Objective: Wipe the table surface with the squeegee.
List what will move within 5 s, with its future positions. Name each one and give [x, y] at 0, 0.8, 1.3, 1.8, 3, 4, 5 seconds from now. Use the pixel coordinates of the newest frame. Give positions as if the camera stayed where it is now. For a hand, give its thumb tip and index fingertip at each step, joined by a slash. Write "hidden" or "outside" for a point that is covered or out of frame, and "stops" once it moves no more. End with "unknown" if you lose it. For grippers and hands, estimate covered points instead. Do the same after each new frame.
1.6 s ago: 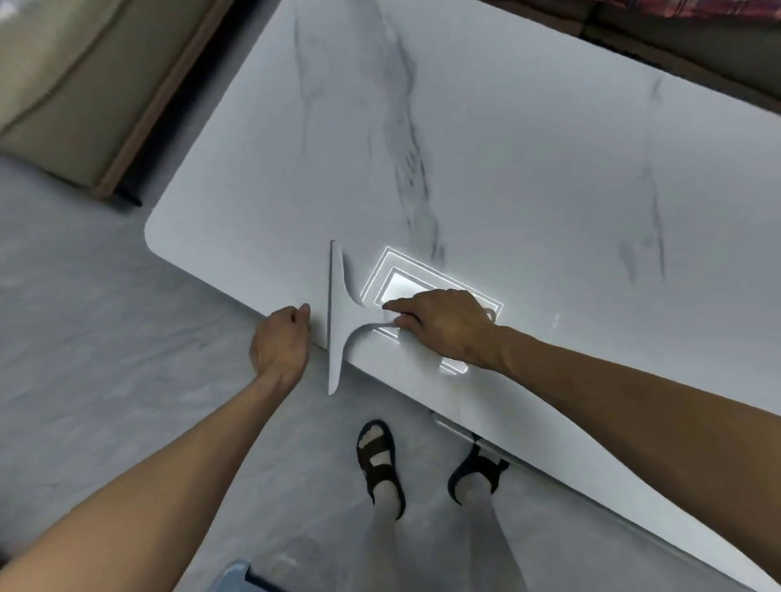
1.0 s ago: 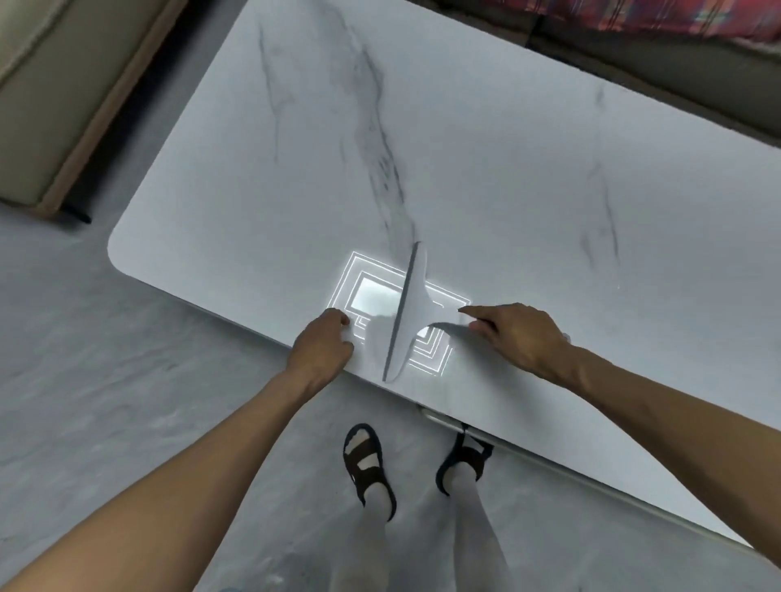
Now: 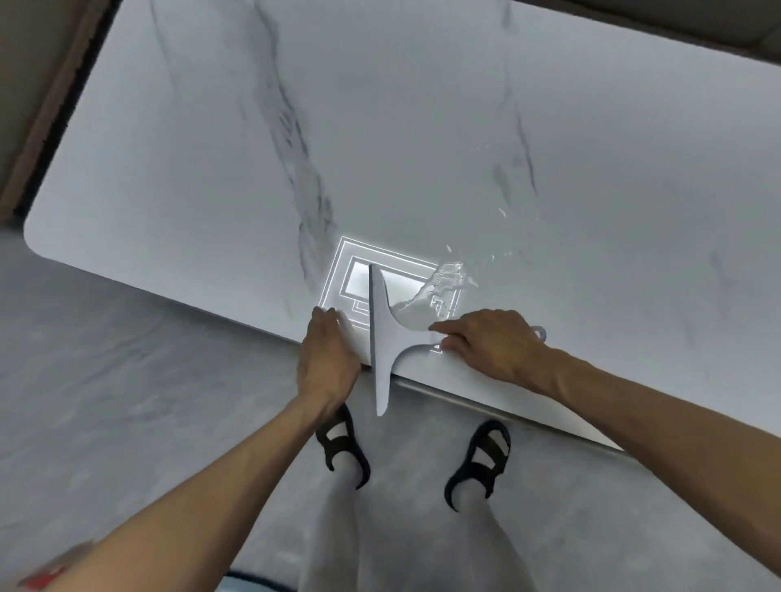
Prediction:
white squeegee: [397, 338] [470, 347] [548, 355] [508, 380] [381, 367] [605, 234] [521, 93]
left hand: [337, 352]/[346, 332] [381, 357]/[366, 325] [439, 378]/[437, 346] [434, 366]/[434, 346] [325, 332]/[329, 343] [457, 255]/[436, 215] [467, 247]/[403, 182]
right hand: [450, 335]/[436, 326] [515, 350]/[497, 335] [601, 353]/[577, 341] [556, 379]/[535, 366] [416, 357]/[400, 346] [669, 223]/[643, 221] [572, 121]/[553, 96]

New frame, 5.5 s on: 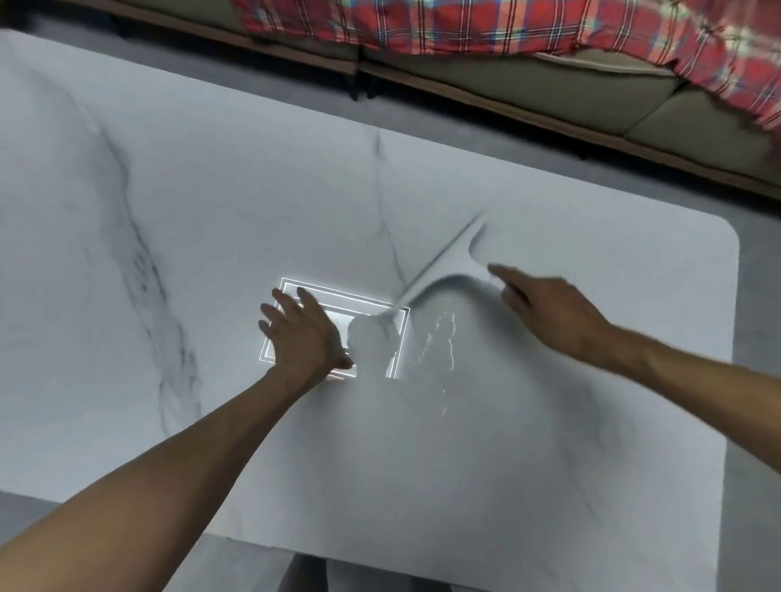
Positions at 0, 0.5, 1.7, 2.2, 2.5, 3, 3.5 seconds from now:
white squeegee: [459, 262] [402, 135] [539, 292] [578, 204] [558, 201] [521, 195] [505, 334]
left hand: [357, 366]/[294, 301] [381, 331]/[319, 270] [402, 339]/[377, 298] unknown
right hand: [506, 290]/[491, 264] [438, 163]/[426, 143] [564, 344]/[563, 302] [580, 246]/[585, 214] unknown

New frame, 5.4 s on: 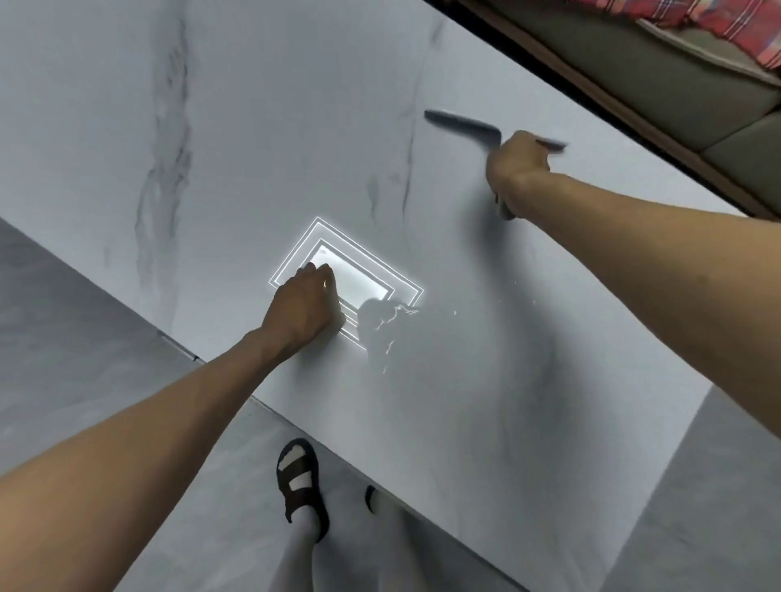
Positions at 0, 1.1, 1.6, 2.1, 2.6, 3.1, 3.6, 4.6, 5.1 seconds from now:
white squeegee: [505, 137] [300, 385] [393, 400] [341, 439] [497, 446] [452, 503] [534, 501] [555, 393] [661, 284]
left hand: [323, 298]/[326, 282] [233, 358]/[225, 372] [254, 398]/[267, 380] [288, 421]/[300, 385] [382, 452]/[368, 398] [382, 434]/[358, 392] [372, 423]/[364, 400] [439, 394]/[433, 386] [468, 336]/[450, 293]
right hand: [502, 164]/[508, 160] [345, 396]/[331, 371] [448, 420]/[431, 395] [400, 451]/[381, 426] [562, 463]/[539, 444] [511, 508]/[491, 495] [597, 512]/[571, 490] [612, 410]/[588, 397] [712, 320]/[688, 301]

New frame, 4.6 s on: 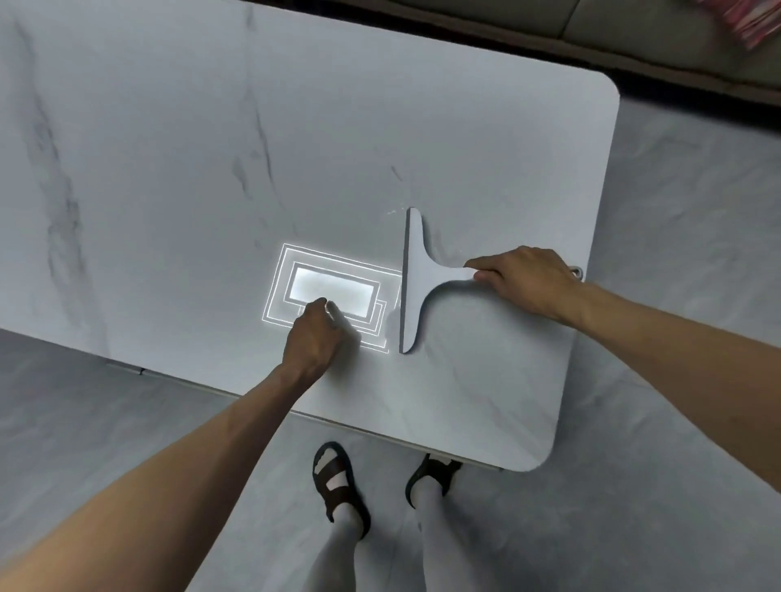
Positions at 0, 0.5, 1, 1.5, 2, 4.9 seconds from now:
white squeegee: [432, 276] [470, 143] [441, 41] [414, 184] [471, 99] hidden
left hand: [330, 313]/[331, 312] [344, 258]/[321, 229] [360, 231]/[331, 201] [329, 217]/[324, 207] [311, 200]/[309, 220] unknown
right hand: [478, 269]/[464, 269] [514, 154]/[503, 149] [451, 69]/[454, 54] [471, 205]/[452, 183] [511, 124]/[499, 117] unknown

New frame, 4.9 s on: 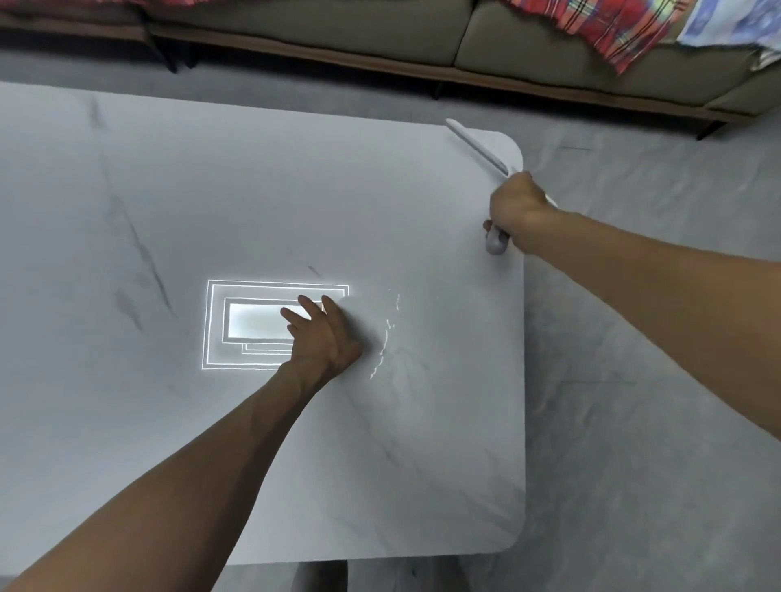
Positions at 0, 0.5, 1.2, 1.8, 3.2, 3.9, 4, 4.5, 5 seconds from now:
white squeegee: hidden hidden [440, 332] [466, 249] [363, 574] outside outside [435, 493] [517, 447]

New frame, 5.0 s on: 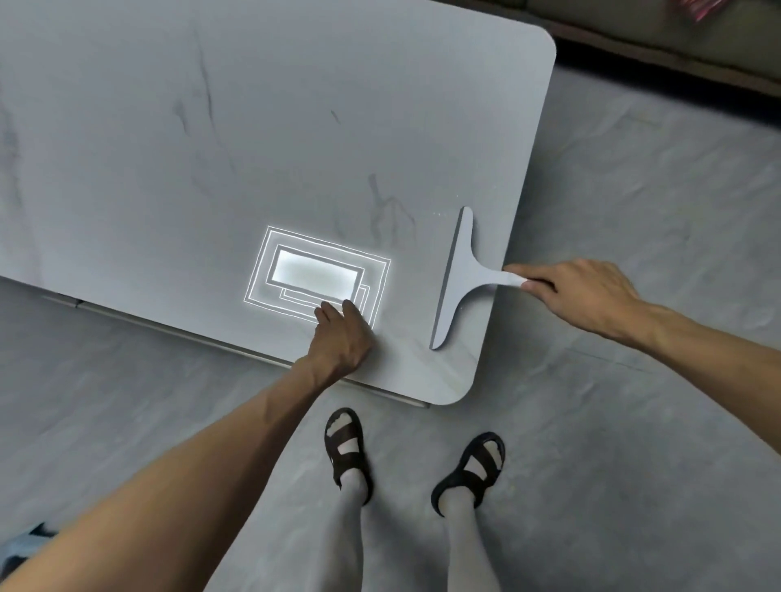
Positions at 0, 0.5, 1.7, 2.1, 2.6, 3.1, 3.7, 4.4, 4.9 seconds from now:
white squeegee: [471, 277] [411, 361] [479, 316] [533, 295] [538, 288] [380, 352] [537, 271] [501, 117] [523, 223]
left hand: [348, 340]/[342, 326] [339, 335]/[336, 310] [413, 324]/[414, 303] [407, 332]/[413, 332] [395, 295]/[389, 300] [313, 312]/[310, 307] [414, 303]/[381, 262] [420, 305]/[345, 253] [421, 303]/[349, 251]
right hand: [524, 277]/[502, 263] [452, 342]/[425, 333] [519, 293]/[496, 287] [585, 275]/[571, 279] [575, 269]/[560, 269] [409, 323]/[394, 323] [595, 264]/[577, 255] [504, 139]/[500, 133] [579, 246]/[555, 224]

